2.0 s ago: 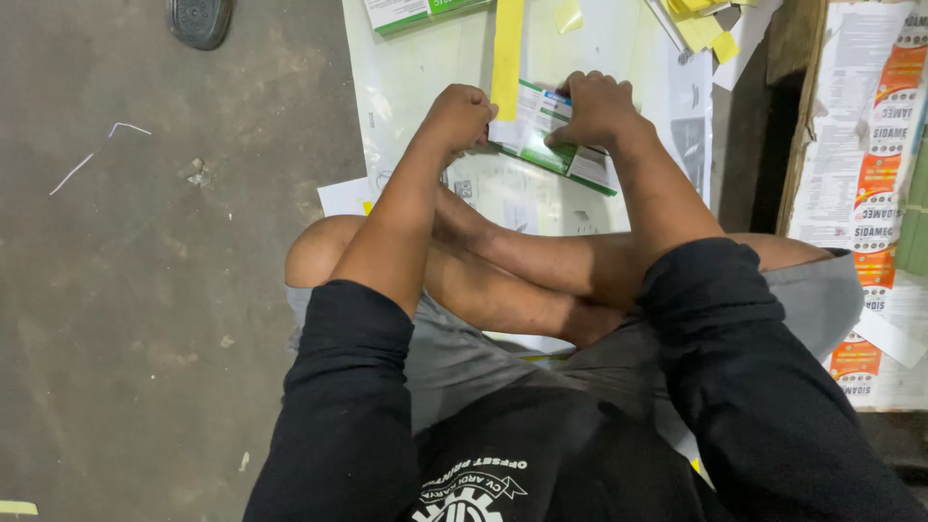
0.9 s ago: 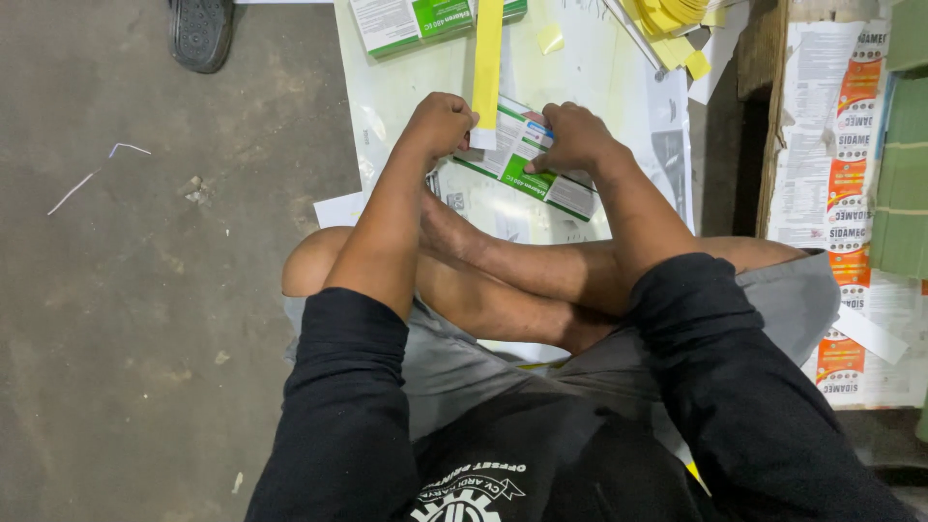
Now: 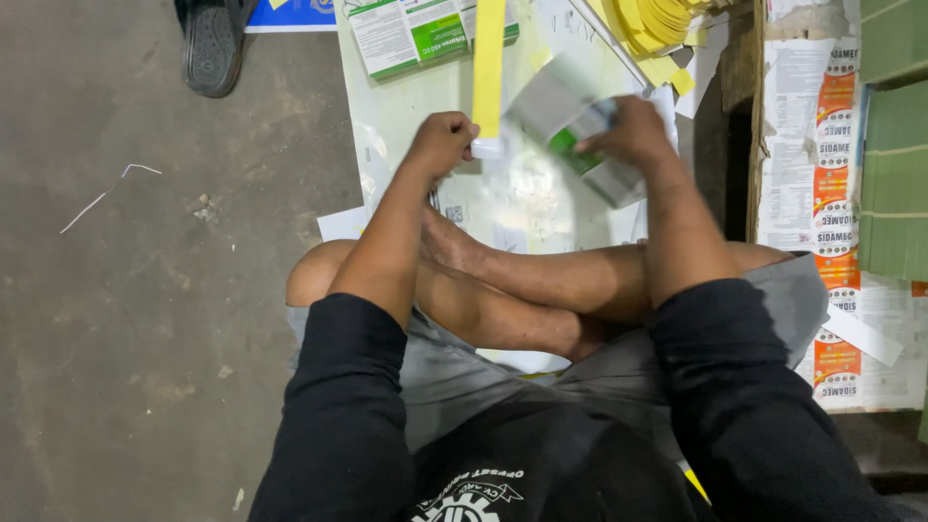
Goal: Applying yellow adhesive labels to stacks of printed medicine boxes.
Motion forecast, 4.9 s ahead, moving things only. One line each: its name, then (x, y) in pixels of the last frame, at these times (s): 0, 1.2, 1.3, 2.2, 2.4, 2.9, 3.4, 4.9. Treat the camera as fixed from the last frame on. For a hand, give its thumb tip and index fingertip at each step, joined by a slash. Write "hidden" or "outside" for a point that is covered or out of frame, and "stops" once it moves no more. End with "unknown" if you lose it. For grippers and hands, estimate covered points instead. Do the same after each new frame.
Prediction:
stack of green and white printed medicine boxes: (583, 130) (564, 117) (576, 112) (577, 128) (578, 137) (581, 127) (577, 128) (568, 151)
yellow adhesive strip with white back: (489, 65) (548, 143) stops
left hand: (478, 128)/(476, 141) (497, 149)/(477, 155) (483, 140)/(469, 142) (520, 133)/(514, 103) (523, 147)/(517, 118) (516, 134)/(499, 100) (505, 138)/(490, 98) (501, 135)/(489, 143)
right hand: (580, 152)/(599, 120) (549, 124)/(555, 104) (561, 124)/(571, 101) (570, 151)/(570, 97) (646, 140)/(698, 68) (643, 146)/(652, 117) (635, 143)/(645, 113) (637, 156)/(643, 165)

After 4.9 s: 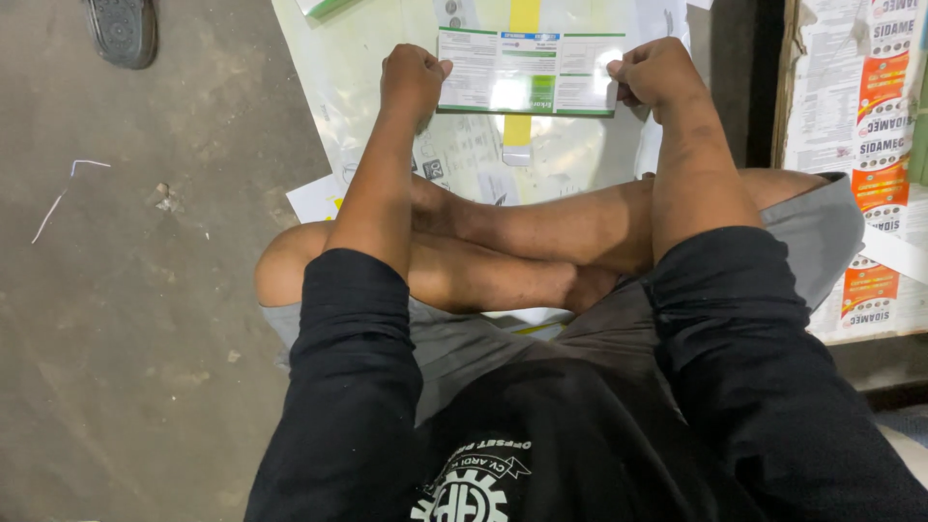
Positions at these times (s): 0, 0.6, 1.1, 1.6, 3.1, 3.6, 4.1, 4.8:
stack of green and white printed medicine boxes: (529, 73) (530, 75) (531, 76) (521, 75) (521, 62) (522, 59) (524, 54) (518, 63)
yellow adhesive strip with white back: (518, 128) (518, 128) (518, 128) (527, 15) (516, 109) (513, 106) (511, 103) (513, 73)
left hand: (450, 63)/(439, 75) (452, 70)/(440, 80) (517, 115)/(515, 95) (502, 114)/(507, 107) (516, 94)/(520, 44) (506, 88)/(509, 55) (504, 85)/(508, 49) (472, 81)/(501, 64)
right hand: (610, 67)/(618, 78) (609, 65)/(618, 72) (612, 64)/(628, 62) outside (536, 68)/(531, 63) (545, 83)/(523, 60) (549, 91)/(527, 70) (517, 72)/(530, 61)

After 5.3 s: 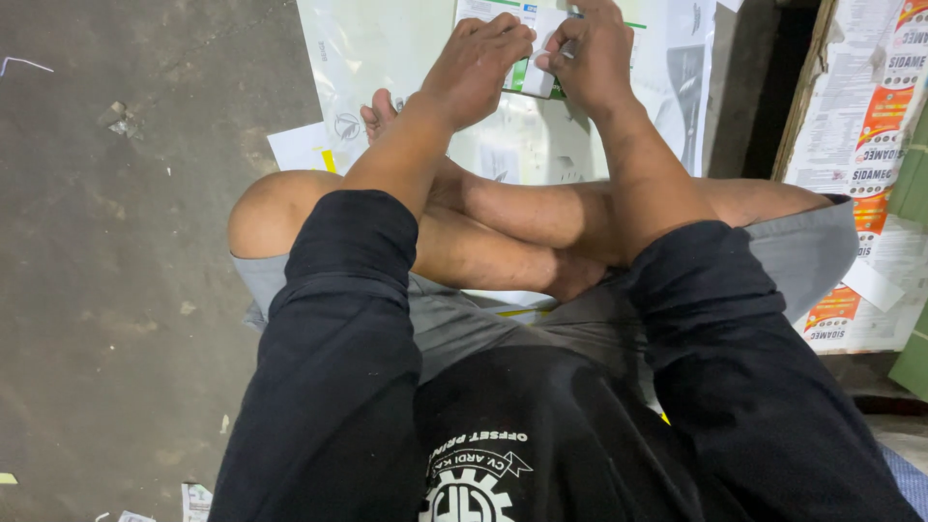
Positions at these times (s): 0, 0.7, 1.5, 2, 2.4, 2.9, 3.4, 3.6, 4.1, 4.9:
stack of green and white printed medicine boxes: (545, 54) (544, 51) (536, 60) (506, 20) stops
yellow adhesive strip with white back: (542, 58) (546, 54) (532, 26) (532, 26) (532, 26) hidden hidden hidden hidden hidden
left hand: (496, 63)/(532, 41) (500, 64)/(534, 42) (497, 69)/outside outside (538, 31)/(511, 17) outside/(517, 14) (489, 38)/(489, 55) (488, 46)/(489, 58) (497, 42)/(494, 44) (500, 42)/(498, 41)
right hand: (542, 61)/(556, 49) (541, 57)/(555, 50) (599, 7)/outside outside outside outside (507, 58)/(504, 40) (509, 50)/(514, 25) (521, 39)/(527, 10) (522, 37)/(532, 19)

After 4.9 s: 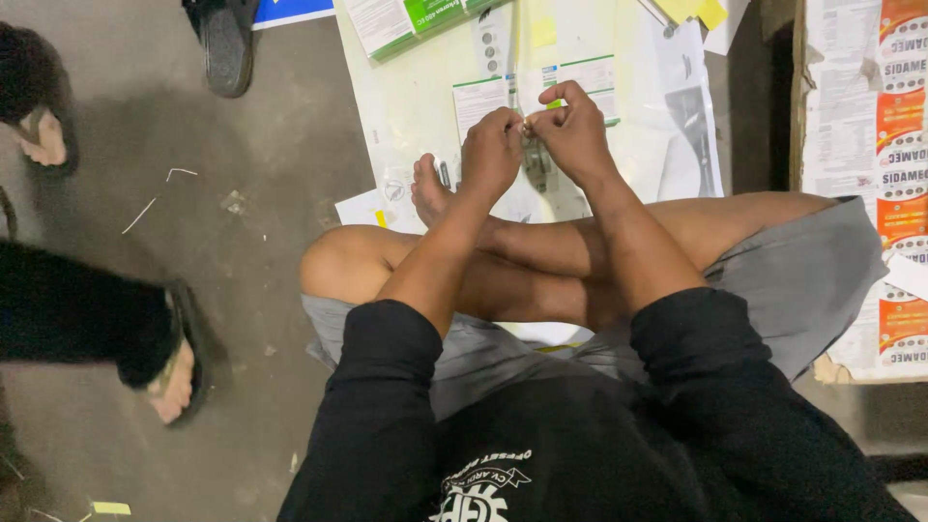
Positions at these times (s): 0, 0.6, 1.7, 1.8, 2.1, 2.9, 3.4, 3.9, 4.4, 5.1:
yellow adhesive strip with white back: (516, 58) (523, 48) (506, 59) (512, 63) (541, 80) (518, 75) (519, 68) (520, 64) (529, 51) (529, 48)
stack of green and white printed medicine boxes: (425, 15) (425, 15) (425, 15) (425, 15) (425, 15) (425, 15) outside outside outside outside
small yellow piece of backing paper: hidden hidden (590, 84) (665, 58) hidden hidden hidden hidden hidden hidden
left hand: (517, 124)/(516, 123) (516, 122)/(509, 127) (514, 114)/(517, 128) (517, 118)/(519, 133) (531, 144)/(526, 161) (490, 127)/(473, 136) (443, 33)/outside (441, 18)/outside outside outside
right hand: (536, 118)/(544, 101) (535, 120)/(544, 97) (608, 79)/(603, 79) (671, 64)/(661, 65) (574, 105)/(568, 94) (540, 126)/(524, 106) (548, 95)/(570, 56) (551, 90)/(582, 49) (563, 88)/(591, 48) (564, 91)/(588, 53)

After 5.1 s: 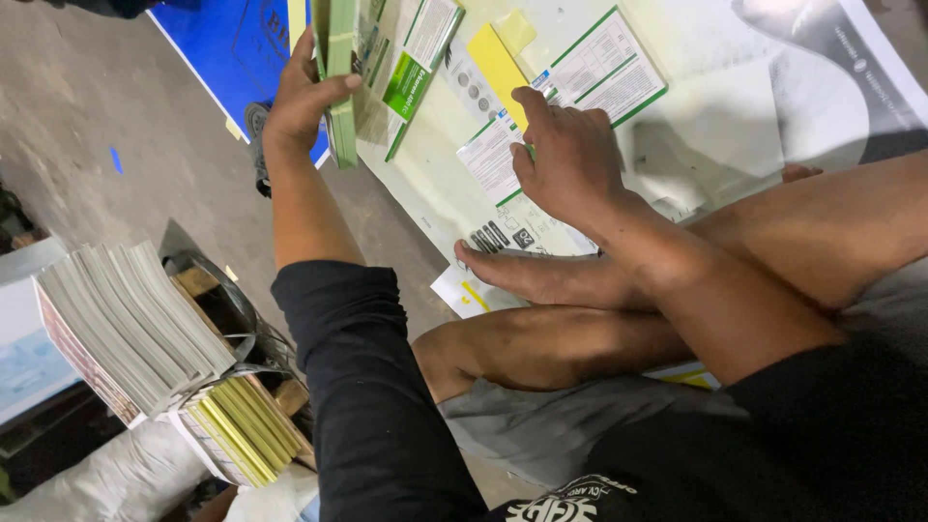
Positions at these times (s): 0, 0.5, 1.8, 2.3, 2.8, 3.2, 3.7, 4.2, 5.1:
yellow adhesive strip with white back: (513, 90) (516, 85) (507, 96) (433, 294) stops
stack of green and white printed medicine boxes: (341, 61) (345, 59) (316, 88) (411, 190) (379, 287) (432, 244) (459, 211) stops
left hand: (356, 85)/(323, 20) (360, 84)/(333, 15) (325, 97)/(326, 63) (446, 220)/(390, 138) (348, 239)/(303, 207) (442, 221)/(435, 206) (468, 213)/(421, 190) (466, 211)/(432, 195) (462, 221)/(447, 199)
right hand: (517, 150)/(518, 100) (519, 146)/(519, 96) (517, 157)/(510, 109) (506, 93)/(483, 124) (482, 152)/(472, 134) (545, 137)/(531, 103) (571, 142)/(563, 61) (566, 129)/(566, 69) (582, 110)/(573, 95)

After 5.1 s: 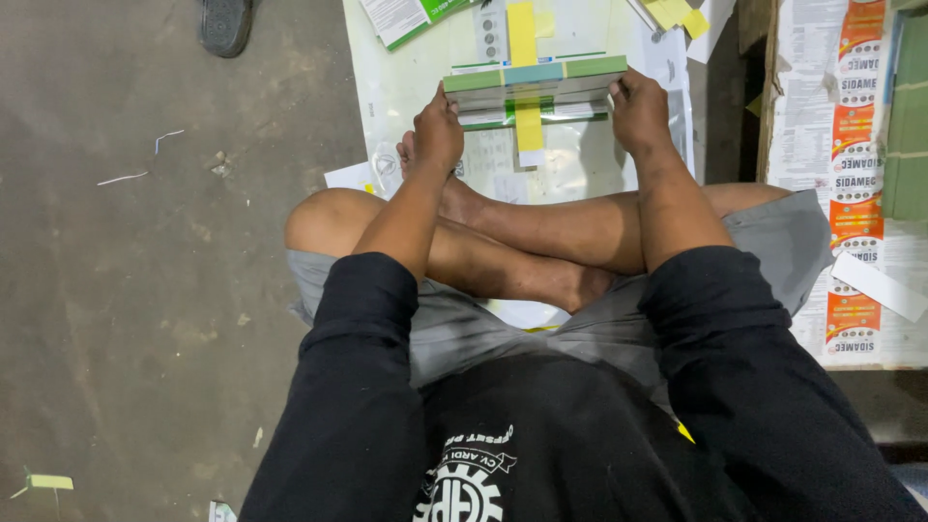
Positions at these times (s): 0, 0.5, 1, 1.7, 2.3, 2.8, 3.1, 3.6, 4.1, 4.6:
yellow adhesive strip with white back: (526, 99) (526, 99) (526, 99) (526, 99) (526, 99) (526, 99) (526, 99) (518, 100) (519, 103) (496, 85)
left hand: (449, 107)/(445, 80) (449, 94)/(450, 88) (454, 94)/(451, 105) (456, 96)/(450, 103) (454, 97)/(445, 71) (510, 115)/(514, 102) (502, 122)/(512, 106) (512, 117)/(514, 98) stops
right hand: (613, 84)/(612, 71) (617, 77)/(613, 81) (616, 69)/(615, 78) (612, 71)/(617, 76) (611, 75)/(619, 77) (619, 18)/(625, 24) (522, 26)/(539, 5) (526, 42)/(543, 37) (526, 31)/(540, 24) (533, 73)/(526, 70)

